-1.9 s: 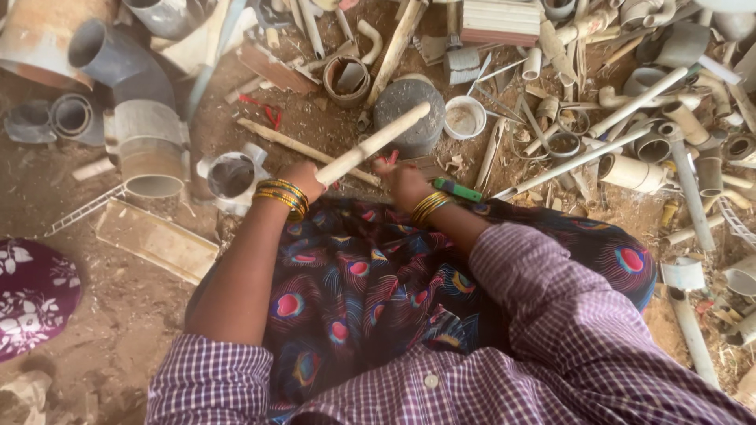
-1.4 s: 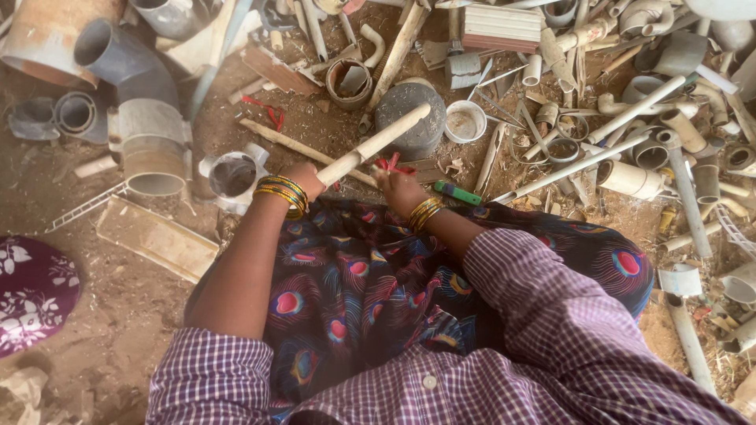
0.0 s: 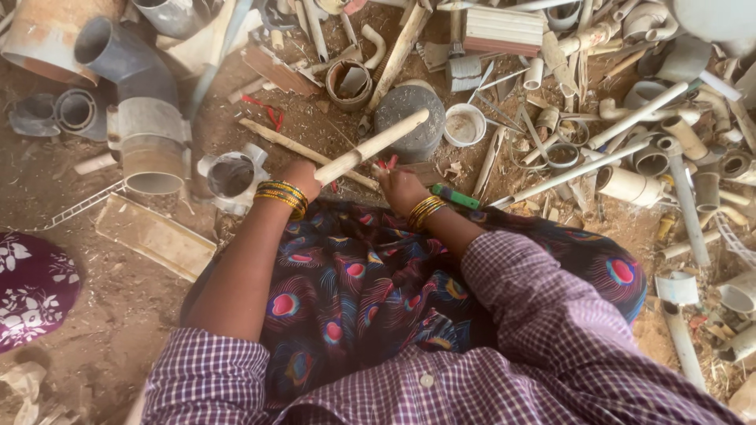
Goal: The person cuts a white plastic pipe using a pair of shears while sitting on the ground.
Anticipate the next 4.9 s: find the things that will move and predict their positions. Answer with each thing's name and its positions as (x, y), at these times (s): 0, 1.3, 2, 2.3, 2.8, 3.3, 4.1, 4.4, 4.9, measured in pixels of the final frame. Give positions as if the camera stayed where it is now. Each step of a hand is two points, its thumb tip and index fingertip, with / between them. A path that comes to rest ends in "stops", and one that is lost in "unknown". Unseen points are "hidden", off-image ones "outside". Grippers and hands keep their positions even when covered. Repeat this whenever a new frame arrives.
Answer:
long thin-bladed knife: (371, 163) (371, 162) (362, 161) (357, 161) (357, 159) (362, 156) (370, 151) (413, 132) (395, 147)
left hand: (319, 185)/(313, 179) (316, 182)/(311, 173) (314, 179)/(316, 177) (312, 179)/(314, 176) (314, 175)/(318, 180) (327, 187)/(320, 180) (327, 176)/(330, 170) stops
right hand: (399, 171)/(405, 171) (395, 171)/(390, 167) (406, 162)/(407, 154) (397, 177)/(384, 159) (390, 178)/(388, 175) (387, 185)/(393, 182) (395, 170)/(396, 167) (402, 165)/(403, 156) (401, 172)/(403, 167)

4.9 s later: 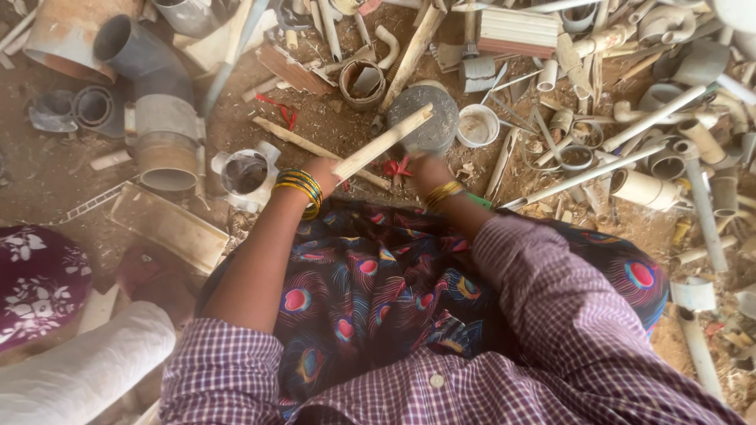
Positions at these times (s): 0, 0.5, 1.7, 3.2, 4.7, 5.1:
cream plastic pipe: (369, 151) (353, 165) (349, 167) (353, 162) (364, 161) (365, 163)
long thin-bladed knife: (404, 145) (430, 141) (382, 166) (421, 148) (420, 145) (430, 142)
left hand: (336, 177)/(341, 170) (341, 183)/(335, 169) (343, 180)/(335, 174) (342, 181)/(335, 173) (344, 188)/(332, 182) (344, 188)/(332, 187)
right hand: (409, 171)/(412, 165) (437, 151)/(440, 148) (412, 178)/(411, 171) (412, 177)/(415, 167) (405, 177)/(398, 166) (420, 172)/(418, 163)

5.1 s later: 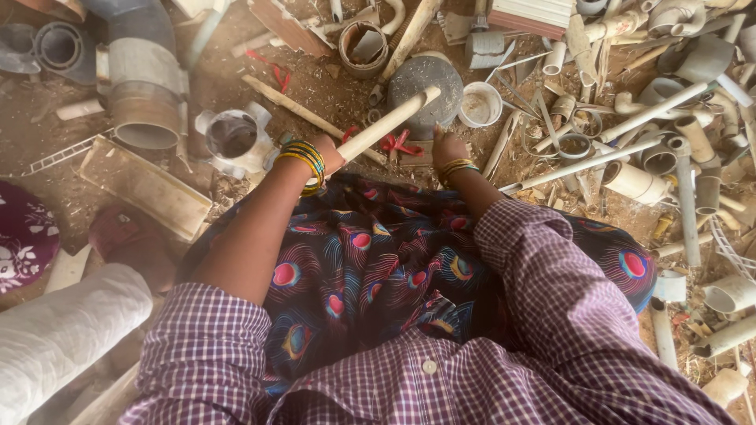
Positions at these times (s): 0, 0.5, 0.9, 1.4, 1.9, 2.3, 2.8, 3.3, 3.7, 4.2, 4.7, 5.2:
cream plastic pipe: (366, 138) (367, 135) (368, 134) (364, 138) (360, 142) (359, 136) (359, 136) (358, 140) (357, 139) (356, 141) (356, 151) (352, 133)
long thin-bladed knife: (435, 120) (424, 125) (437, 122) (442, 122) (382, 157) (376, 151) (387, 143) (405, 130) (384, 138) (398, 135) (406, 134) (414, 133)
left hand: (342, 163)/(329, 160) (342, 156)/(331, 163) (344, 155)/(334, 164) (341, 173)/(322, 143) (346, 161)/(340, 149) (339, 157)/(340, 149) (339, 156)/(335, 151) (338, 160)/(336, 152) (336, 160)/(337, 153) (335, 161)/(336, 153) (319, 190)/(313, 169) (306, 161)/(311, 108)
right hand: (422, 152)/(420, 142) (415, 153)/(414, 137) (424, 158)/(432, 146) (440, 131)/(448, 140) (408, 163)/(407, 161) (411, 167)/(402, 151) (410, 156)/(410, 150) (417, 155)/(418, 146) (411, 161)/(413, 144) (416, 159)/(412, 141) (425, 171)/(429, 159) (422, 145)/(432, 156)

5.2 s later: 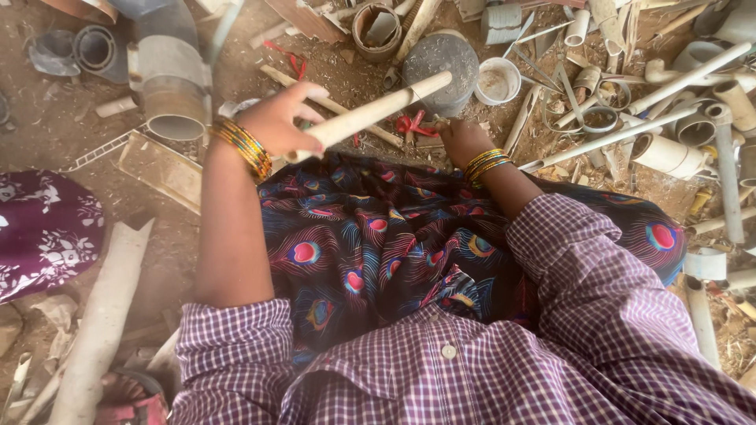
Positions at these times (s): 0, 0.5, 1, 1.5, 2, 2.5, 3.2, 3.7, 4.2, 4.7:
cream plastic pipe: (364, 116) (371, 73) (370, 67) (375, 65) (376, 72) (368, 75) (380, 71) (373, 74) (365, 83) (364, 72)
long thin-bladed knife: (430, 113) (385, 119) (388, 110) (366, 116) (387, 105) (373, 121) (406, 105) (430, 98) (411, 112) (389, 111)
left hand: (318, 146)/(321, 92) (329, 74)/(310, 60) (314, 63)/(307, 73) (326, 65)/(315, 72) (330, 64)/(319, 81) (301, 55)/(302, 76) (331, 74)/(313, 67) (330, 75)/(311, 71) (324, 77)/(300, 73) (321, 71)/(297, 74)
right hand: (438, 125)/(450, 137) (401, 137)/(405, 137) (398, 136)/(400, 132) (392, 142)/(389, 127) (398, 131)/(402, 121) (395, 143)/(398, 124) (415, 141)/(418, 123) (418, 130)/(419, 129) (411, 130)/(418, 129) (405, 140)/(411, 120)

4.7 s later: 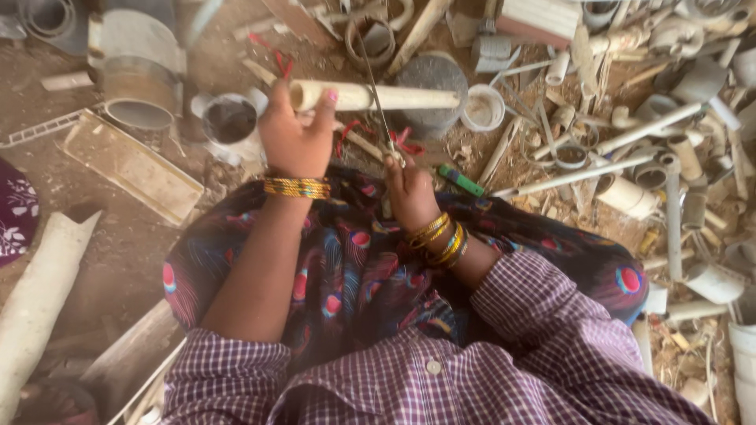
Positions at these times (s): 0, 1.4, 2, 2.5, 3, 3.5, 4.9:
long thin-bladed knife: (385, 130) (411, 121) (435, 124) (420, 128) (427, 123) (418, 119) (429, 132)
left hand: (333, 92)/(306, 91) (314, 88)/(300, 107) (317, 86)/(304, 106) (315, 86)/(301, 109) (326, 91)/(307, 100) (313, 94)/(297, 99) (345, 116)/(333, 95)
right hand: (399, 160)/(405, 141) (415, 153)/(421, 142) (419, 159)/(427, 146) (417, 142)/(418, 139) (428, 125)/(431, 126) (421, 149)/(423, 137) (418, 162)/(425, 138)

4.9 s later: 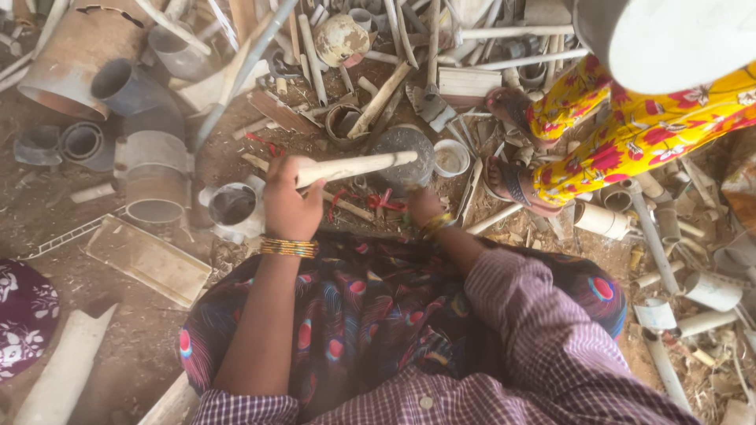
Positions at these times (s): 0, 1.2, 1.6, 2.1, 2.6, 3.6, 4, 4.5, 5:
long thin-bladed knife: (404, 182) (369, 184) (368, 175) (374, 181) (379, 173) (394, 176) (380, 180) (387, 170) (407, 173)
left hand: (321, 179)/(309, 164) (323, 175)/(308, 163) (319, 170)/(299, 158) (305, 163)/(288, 154) (298, 160)/(282, 157) (298, 159)/(291, 165) (298, 170)/(289, 162) (299, 157)/(292, 165) (303, 162)/(291, 166)
right hand: (399, 210)/(402, 188) (390, 209)/(393, 182) (387, 209)/(393, 191) (390, 197)/(394, 197) (389, 197)/(392, 192) (403, 204)/(406, 197) (392, 200)/(389, 184) (389, 196)/(391, 190) (391, 203)/(394, 191)

